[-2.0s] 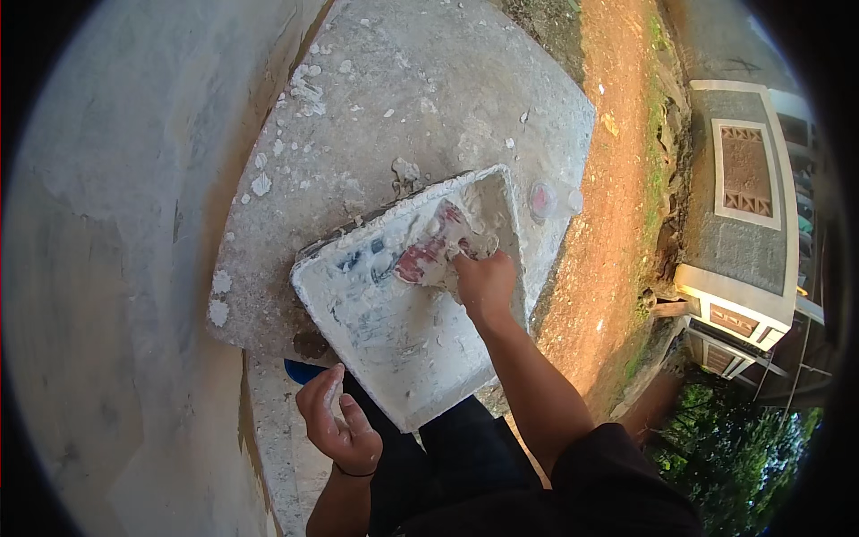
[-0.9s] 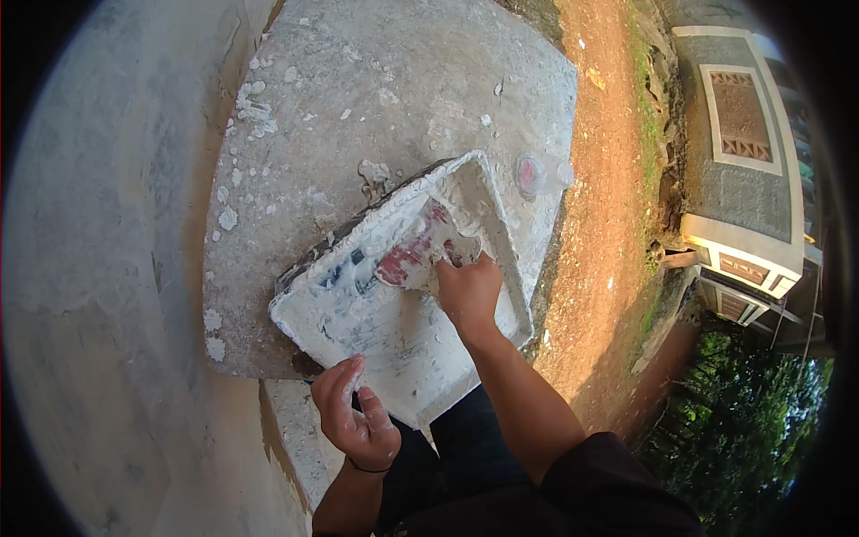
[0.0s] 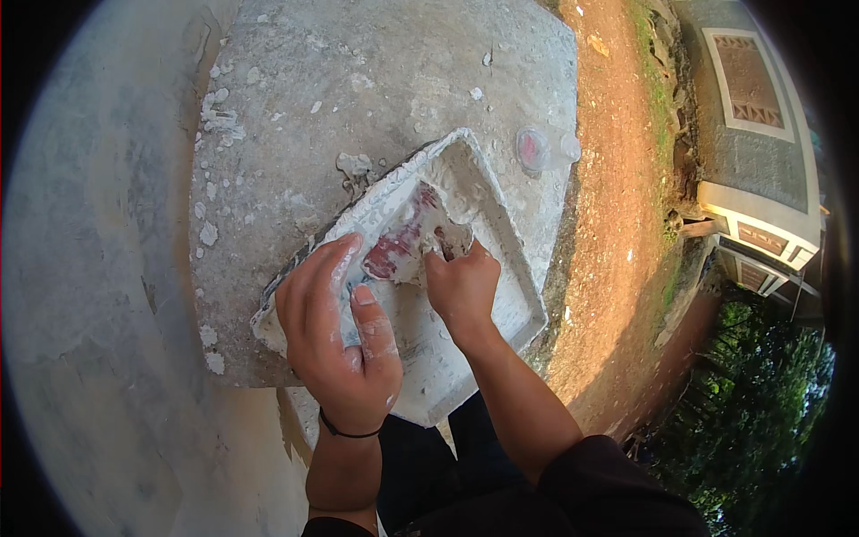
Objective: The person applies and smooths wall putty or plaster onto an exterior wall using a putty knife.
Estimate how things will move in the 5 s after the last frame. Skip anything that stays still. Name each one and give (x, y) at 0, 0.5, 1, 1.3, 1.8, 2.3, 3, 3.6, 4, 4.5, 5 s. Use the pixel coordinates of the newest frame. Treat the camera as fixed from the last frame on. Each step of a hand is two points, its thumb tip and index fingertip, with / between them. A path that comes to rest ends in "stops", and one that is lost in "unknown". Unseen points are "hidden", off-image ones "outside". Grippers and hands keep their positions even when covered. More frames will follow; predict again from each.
red putty knife coated in plaster: (416, 239) (421, 242) (413, 261) (414, 270) (404, 266) (395, 275) (416, 268) (408, 267) (400, 259) (406, 266) (442, 298)
left hand: (355, 290)/(349, 245) (345, 279)/(342, 233) (307, 317)/(295, 274) (322, 352)/(306, 318) (348, 373)/(326, 346) (349, 381)/(327, 354) (359, 386)/(341, 359) (370, 382)/(352, 353) (374, 370)/(351, 340) (374, 360)/(355, 330) (353, 370)/(337, 341)
right hand: (436, 255)/(451, 244) (433, 254)/(449, 246) (447, 299)/(423, 275) (445, 305)/(421, 285) (436, 287)/(415, 268) (431, 291)/(406, 270) (452, 288)/(422, 270) (443, 295)/(422, 271) (433, 284)/(410, 262) (443, 281)/(432, 271) (474, 322)/(454, 308)

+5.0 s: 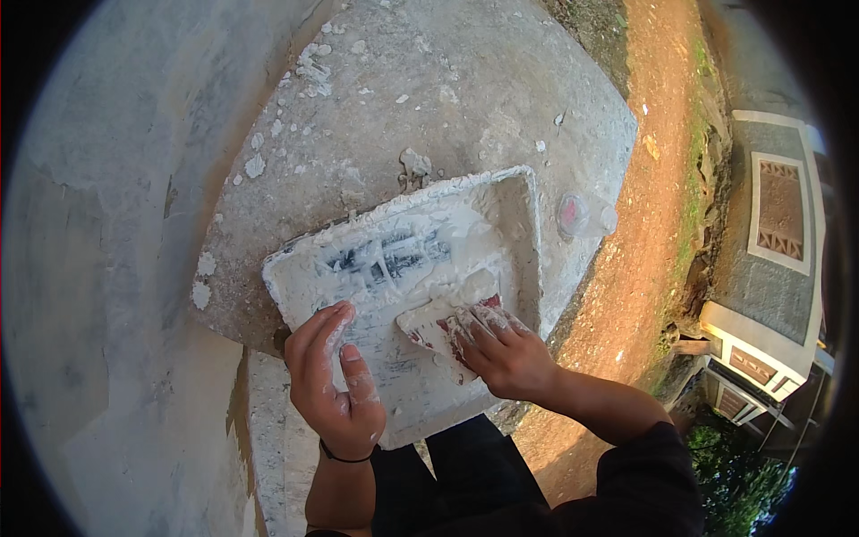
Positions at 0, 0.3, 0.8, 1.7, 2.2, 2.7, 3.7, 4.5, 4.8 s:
red putty knife coated in plaster: (452, 321) (437, 319) (434, 278) (412, 302) (465, 256) (503, 278) (437, 286) (437, 268) (429, 297)
left hand: (351, 348)/(346, 313) (346, 350)/(343, 313) (337, 349)/(332, 309) (336, 330)/(338, 291) (343, 322)/(350, 287) (349, 347)/(353, 312) (388, 429)/(381, 399) (411, 411)/(410, 379) (417, 439)/(408, 408)
right hand: (475, 354)/(460, 334) (451, 353)/(443, 332) (458, 317)/(447, 291) (446, 329)/(429, 307) (475, 291)/(477, 287) (517, 306)/(517, 283) (455, 309)/(447, 285) (452, 293)/(441, 269) (452, 310)/(438, 291)

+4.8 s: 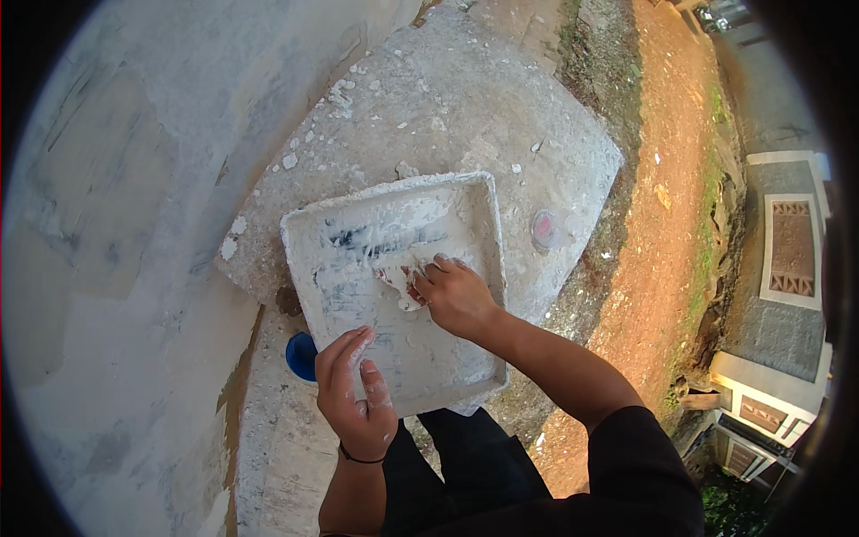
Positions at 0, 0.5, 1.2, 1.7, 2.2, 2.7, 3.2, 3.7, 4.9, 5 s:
red putty knife coated in plaster: (411, 279) (452, 239) (450, 239) (433, 232) (439, 260) (440, 254) (446, 267) (437, 271) (425, 256) (417, 257)
left hand: (367, 364)/(365, 334) (345, 389)/(344, 367) (328, 438)/(324, 418) (344, 420)/(341, 400) (354, 400)/(352, 380) (368, 389)/(367, 368) (377, 366)/(377, 342) (395, 351)/(396, 329) (374, 342)/(385, 323) (371, 341)/(382, 323)
right hand: (429, 293)/(419, 276) (469, 260)/(465, 259) (472, 273)/(481, 245) (454, 248)/(440, 239) (460, 284)/(448, 253) (460, 287)/(451, 257) (468, 296)/(450, 261) (465, 295)/(442, 269) (462, 288)/(448, 264) (458, 289)/(442, 263)

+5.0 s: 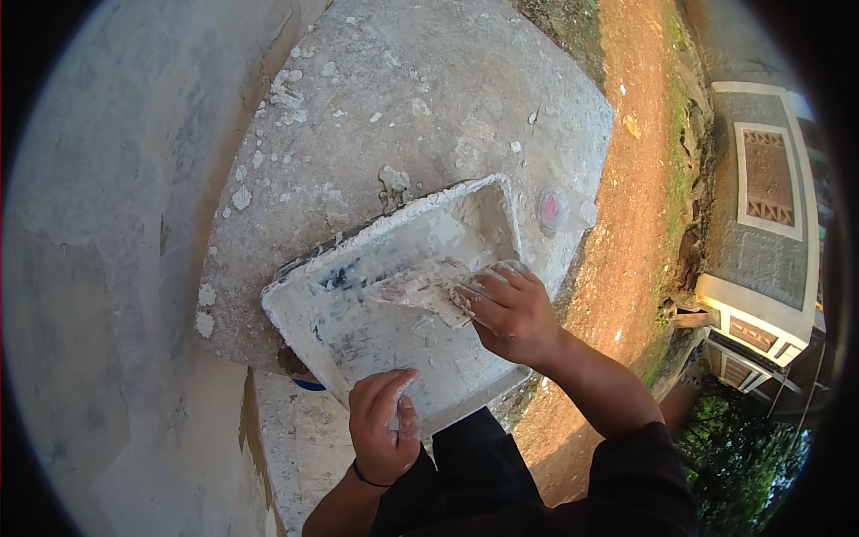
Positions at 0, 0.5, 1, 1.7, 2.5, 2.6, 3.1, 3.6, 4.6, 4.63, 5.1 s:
red putty knife coated in plaster: (429, 289) (436, 285) (433, 267) (462, 279) (442, 237) (435, 259) outside outside outside outside outside
left hand: (404, 399)/(411, 377) (396, 406)/(399, 382) (400, 414)/(403, 390) outside outside outside outside unknown
right hand: (482, 317)/(462, 293) (465, 328)/(449, 308) (460, 311)/(438, 288) (494, 281)/(471, 272) (452, 248)/(444, 243) (459, 255)/(451, 252) outside outside outside outside outside

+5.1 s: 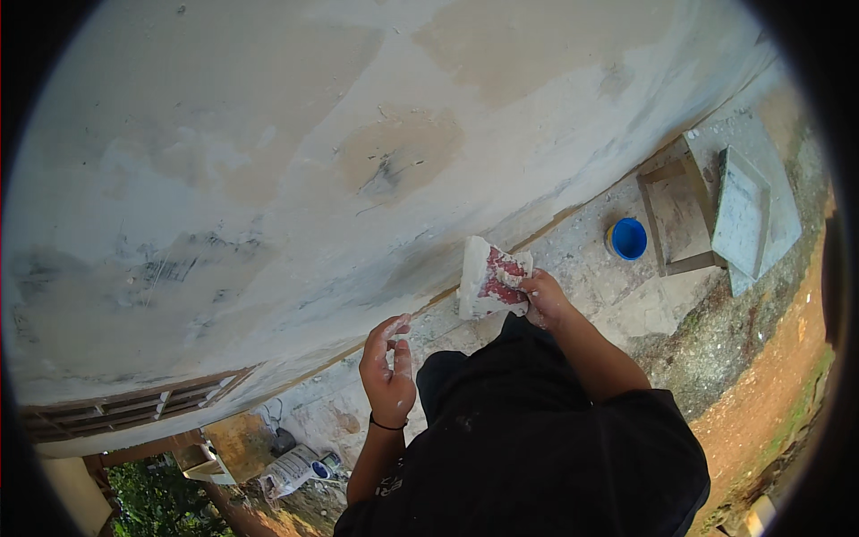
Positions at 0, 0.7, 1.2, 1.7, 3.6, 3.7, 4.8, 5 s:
red putty knife coated in plaster: (494, 279) (400, 276) (368, 292) (437, 294) (413, 319) (414, 318) (409, 278) (405, 279)
left hand: (403, 344)/(403, 320) (353, 386)/(372, 372) (358, 391)/(372, 372) (362, 384)/(380, 369) (371, 387)/(380, 360) (371, 386)/(382, 360) (363, 362)/(367, 336) (353, 365)/(360, 337)
right hand: (513, 283)/(498, 271) (386, 300)/(394, 287) (363, 318)/(364, 305) (419, 312)/(421, 305) (413, 331)/(414, 319) (416, 329)/(416, 317) (388, 301)/(399, 290) (384, 303)/(393, 293)

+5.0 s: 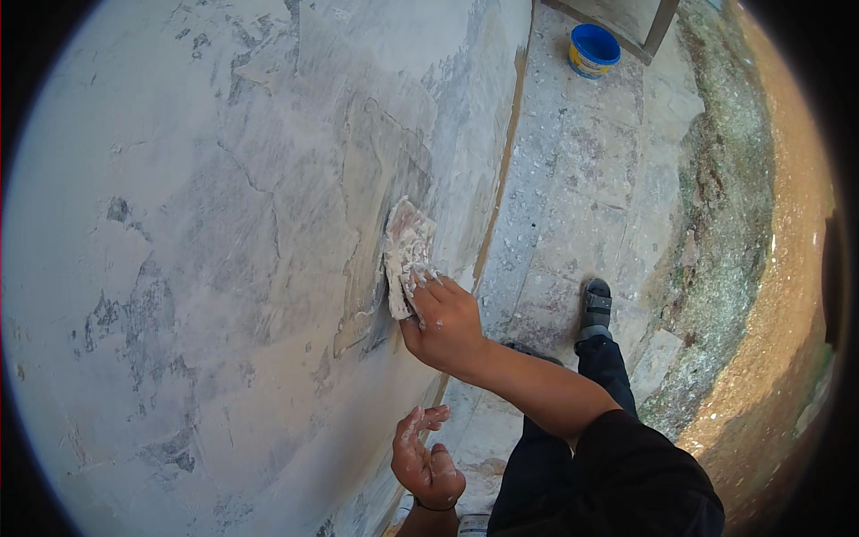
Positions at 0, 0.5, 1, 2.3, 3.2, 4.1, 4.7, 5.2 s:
red putty knife coated in plaster: (408, 251) (425, 240) (420, 284) (417, 356) (394, 341) (371, 330) (405, 264) (431, 188)
left hand: (441, 456)/(414, 406) (444, 455)/(427, 404) (463, 445)/(449, 392) (465, 472)/(464, 421) (434, 531)/(428, 512) (425, 522)/(410, 499) (432, 504)/(424, 473) (462, 489)/(457, 446)
right hand: (409, 318)/(408, 288) (421, 299)/(428, 290) (427, 332)/(429, 318) (440, 394)/(430, 374) (440, 342)/(421, 336) (394, 372)/(383, 360) (440, 254)/(433, 243) (474, 188)/(475, 174)

